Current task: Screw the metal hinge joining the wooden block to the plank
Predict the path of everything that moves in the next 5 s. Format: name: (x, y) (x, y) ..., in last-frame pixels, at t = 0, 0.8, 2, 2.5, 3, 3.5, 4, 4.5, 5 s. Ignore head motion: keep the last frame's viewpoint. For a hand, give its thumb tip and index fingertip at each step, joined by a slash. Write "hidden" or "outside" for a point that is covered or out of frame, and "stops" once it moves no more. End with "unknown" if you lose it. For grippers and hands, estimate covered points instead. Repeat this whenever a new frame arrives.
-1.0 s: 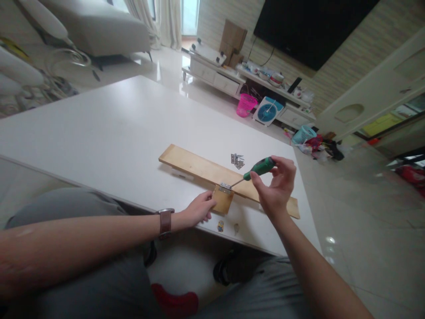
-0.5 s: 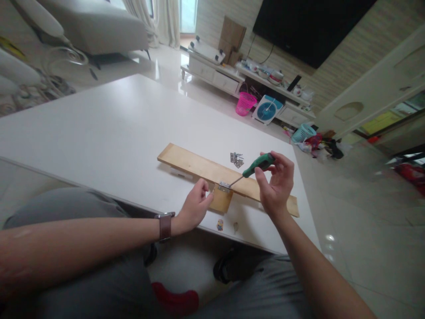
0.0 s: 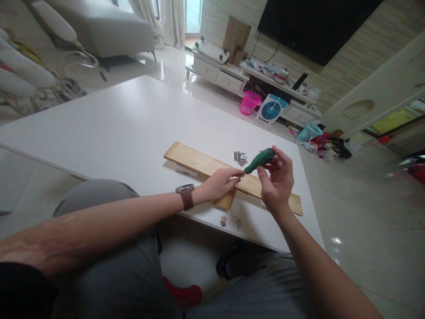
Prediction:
left hand: (240, 179)/(246, 179) (240, 183)/(240, 186) (243, 181)/(243, 182) stops
right hand: (257, 169)/(272, 148) (249, 169)/(269, 155) (248, 168)/(260, 155) stops

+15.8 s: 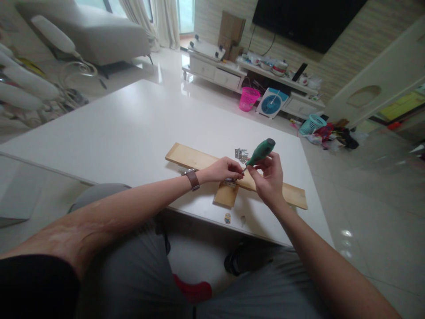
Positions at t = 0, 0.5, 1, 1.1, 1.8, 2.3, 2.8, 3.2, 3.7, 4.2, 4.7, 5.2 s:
right hand: (247, 167)/(258, 155) (241, 169)/(255, 157) (242, 169)/(253, 158) (242, 168)/(253, 155) (243, 169)/(251, 157) (240, 168)/(252, 160) (240, 168)/(251, 159) stops

